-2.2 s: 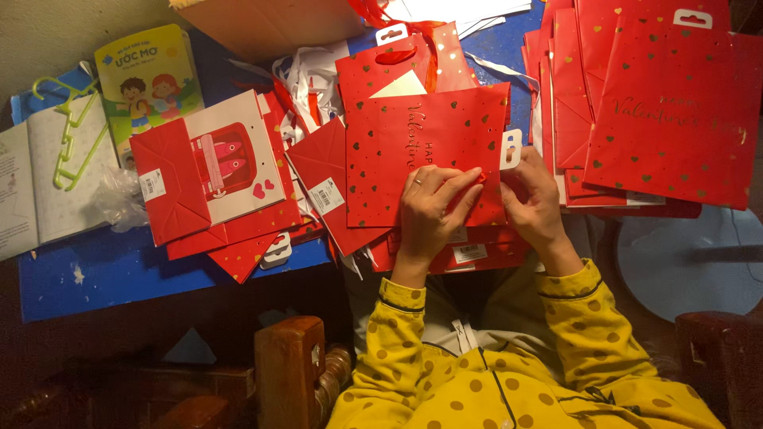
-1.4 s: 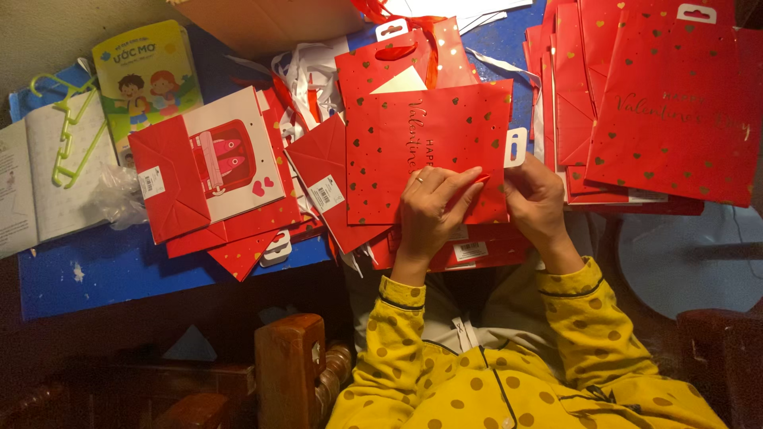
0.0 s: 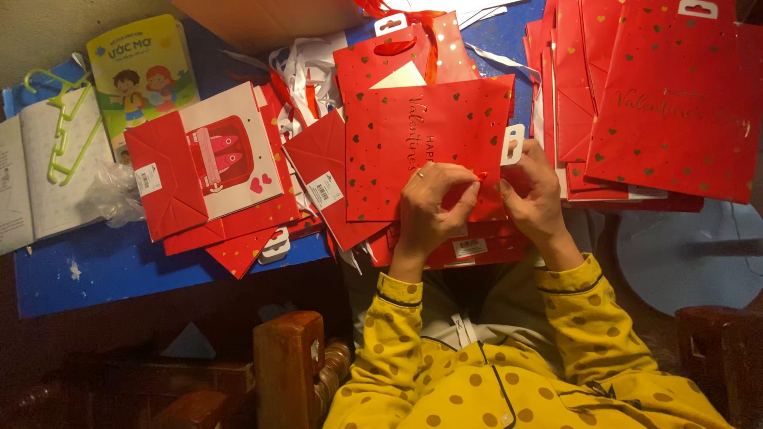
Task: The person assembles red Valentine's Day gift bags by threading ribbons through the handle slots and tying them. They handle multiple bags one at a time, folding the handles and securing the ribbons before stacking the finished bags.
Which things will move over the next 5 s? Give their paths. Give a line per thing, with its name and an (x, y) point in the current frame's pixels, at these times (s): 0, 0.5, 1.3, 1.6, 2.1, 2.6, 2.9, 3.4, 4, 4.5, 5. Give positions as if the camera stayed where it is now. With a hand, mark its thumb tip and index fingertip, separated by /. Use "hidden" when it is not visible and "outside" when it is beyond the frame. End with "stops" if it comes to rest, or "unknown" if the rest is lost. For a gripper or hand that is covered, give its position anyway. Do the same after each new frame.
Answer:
red Valentine's gift bag with gold hearts: (427, 149) (427, 149) (430, 149) (431, 149) (433, 147) (436, 144) (436, 144) (436, 144) (413, 157) (443, 115) (433, 123)
red ribbon: (482, 176) (485, 174) hidden hidden (533, 163) (445, 169) (323, 103) (311, 115) stops
left hand: (474, 183)/(470, 178) (480, 183)/(478, 173) (491, 179)/(486, 168) (496, 178)/(492, 163) (527, 189)/(517, 158) (388, 168)/(402, 168) (278, 128)/(287, 120) (406, 154)/(378, 109) (442, 193)/(441, 180) (467, 140)/(465, 119) (481, 172)/(476, 151)
right hand: (499, 177)/(494, 162) (510, 178)/(490, 160) (520, 181)/(493, 155) (535, 166)/(515, 156) (547, 159)/(546, 153) (509, 169)/(495, 164) (451, 162)/(432, 143) (496, 203)/(480, 190) (529, 171)/(552, 130) (499, 157)/(501, 137) (510, 148)/(507, 113)

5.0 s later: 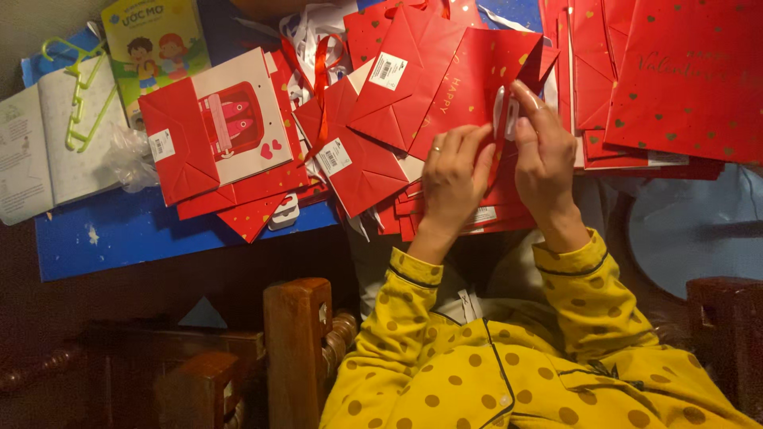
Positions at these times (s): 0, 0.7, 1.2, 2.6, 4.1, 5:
red Valentine's gift bag with gold hearts: (444, 95) (418, 130) stops
white ribbon: (498, 113) (475, 107) (472, 125) (463, 128) (454, 127) (438, 130)
left hand: (492, 147)/(487, 124) (476, 112)/(467, 115) (473, 124)/(466, 125) (459, 140)/(454, 138) (449, 128)/(443, 128) (448, 118)/(445, 113)
right hand: (521, 121)/(520, 85) (489, 116)/(497, 82) (477, 132)/(481, 98) (466, 128)/(472, 96) (489, 114)/(489, 109) (486, 118)/(484, 112)

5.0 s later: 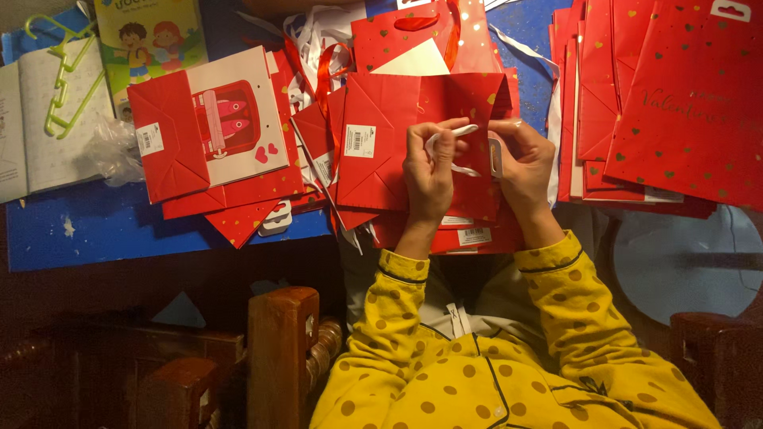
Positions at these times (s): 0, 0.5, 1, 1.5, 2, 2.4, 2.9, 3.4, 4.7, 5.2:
white ribbon: (439, 143) (432, 140) (440, 152) (439, 152) (450, 170) (431, 140) (447, 168) (441, 168) (397, 147) (387, 147)
left hand: (450, 132)/(446, 126) (446, 131)/(447, 130) (463, 130)/(459, 127) (472, 131)/(464, 121) (476, 132)/(466, 119) (462, 127)/(459, 120) (482, 137)/(473, 132) (471, 133)/(467, 136) (492, 172)/(484, 153) (474, 162)/(464, 156)
right hand: (487, 134)/(485, 128) (483, 136)/(482, 130) (483, 137)/(482, 130) (484, 138)/(483, 131) (487, 133)/(485, 128) (489, 133)/(486, 125) (496, 132)/(497, 124) (495, 128)/(495, 120) (502, 125)/(497, 117) (490, 157)/(485, 133)

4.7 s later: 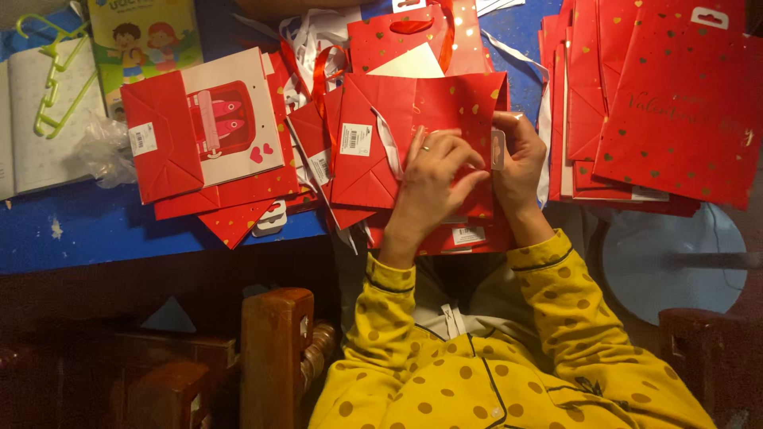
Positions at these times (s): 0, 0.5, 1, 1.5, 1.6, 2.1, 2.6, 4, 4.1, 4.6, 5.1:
white ribbon: (391, 149) (381, 150) (377, 153) (376, 153) (377, 152) (378, 153) (379, 154) (377, 156) (377, 155) (374, 164) (472, 167)
left hand: (485, 174)/(476, 156) (466, 164)/(457, 158) (465, 165)/(457, 161) (467, 177)/(456, 169) (470, 176)/(458, 169) (482, 182)/(457, 167) (466, 173)/(458, 170) (460, 171)/(450, 172) stops
right hand: (493, 128)/(488, 121) (482, 160)/(477, 137) (479, 169)/(477, 151) (474, 174)/(474, 165) (479, 169)/(481, 163) (478, 172)/(479, 163) (488, 160)/(493, 151) (469, 172)/(471, 166) (474, 167)/(478, 162) (471, 174)/(475, 166) (472, 173)/(476, 164)

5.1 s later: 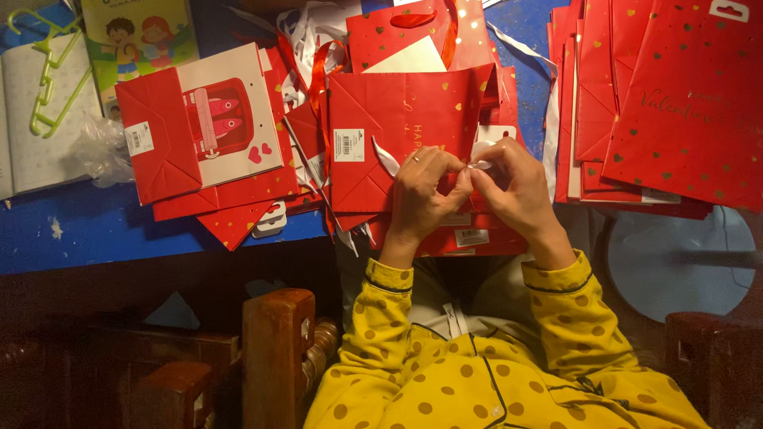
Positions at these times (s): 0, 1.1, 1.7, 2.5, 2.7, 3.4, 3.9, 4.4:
left hand: (466, 168)/(456, 170) (467, 169)/(457, 169) (468, 168)/(458, 169) (480, 170)/(473, 158) (479, 176)/(474, 159) (479, 178)/(477, 162) (472, 170)/(474, 157) (472, 171)/(474, 157)
right hand: (476, 170)/(481, 161) (487, 159)/(484, 154) (487, 155)/(491, 149) (494, 152)/(500, 151) (490, 163)/(493, 156) (501, 150)/(503, 149) (489, 165)/(486, 157) (487, 164)/(489, 155)

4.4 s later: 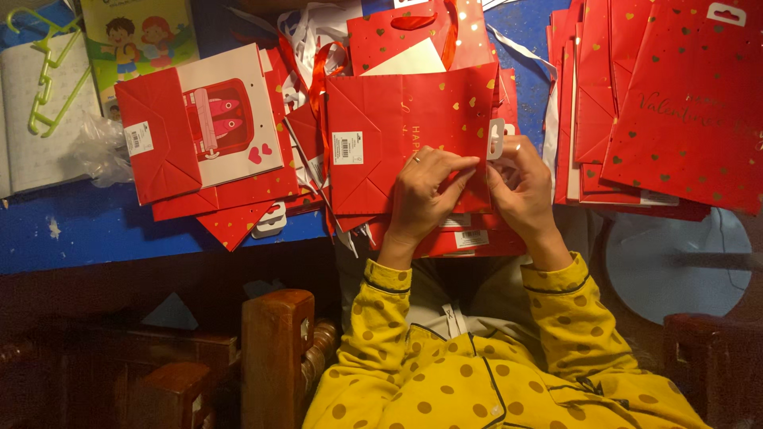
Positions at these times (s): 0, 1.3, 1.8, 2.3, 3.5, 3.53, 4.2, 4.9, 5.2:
red Valentine's gift bag with gold hearts: (411, 143) (410, 143) (408, 144) (409, 145) (423, 113) (426, 105) (250, 118) (238, 129) (238, 129)
white ribbon: hidden hidden hidden hidden (530, 110) (529, 109) (502, 125) (507, 131) (489, 160)
cream and red gift bag with pink picture: (305, 131) (305, 131) (305, 131) (305, 131) (305, 131) (305, 131) (305, 131) (389, 130) (392, 145)
left hand: (471, 172)/(473, 159) (465, 175)/(473, 160) (465, 176)/(467, 165) (469, 169)/(465, 161) (439, 134)/(440, 129) (429, 131)/(432, 126) (310, 110)/(299, 99) (487, 116)/(445, 75) (475, 142)/(453, 100)
right hand: (486, 166)/(489, 157) (488, 167)/(491, 160) (488, 170)/(488, 160) (493, 170)/(487, 159) (529, 128)/(527, 107) (525, 127)/(521, 109) (507, 133)/(503, 123) (503, 145)/(514, 115) (483, 171)/(493, 131)

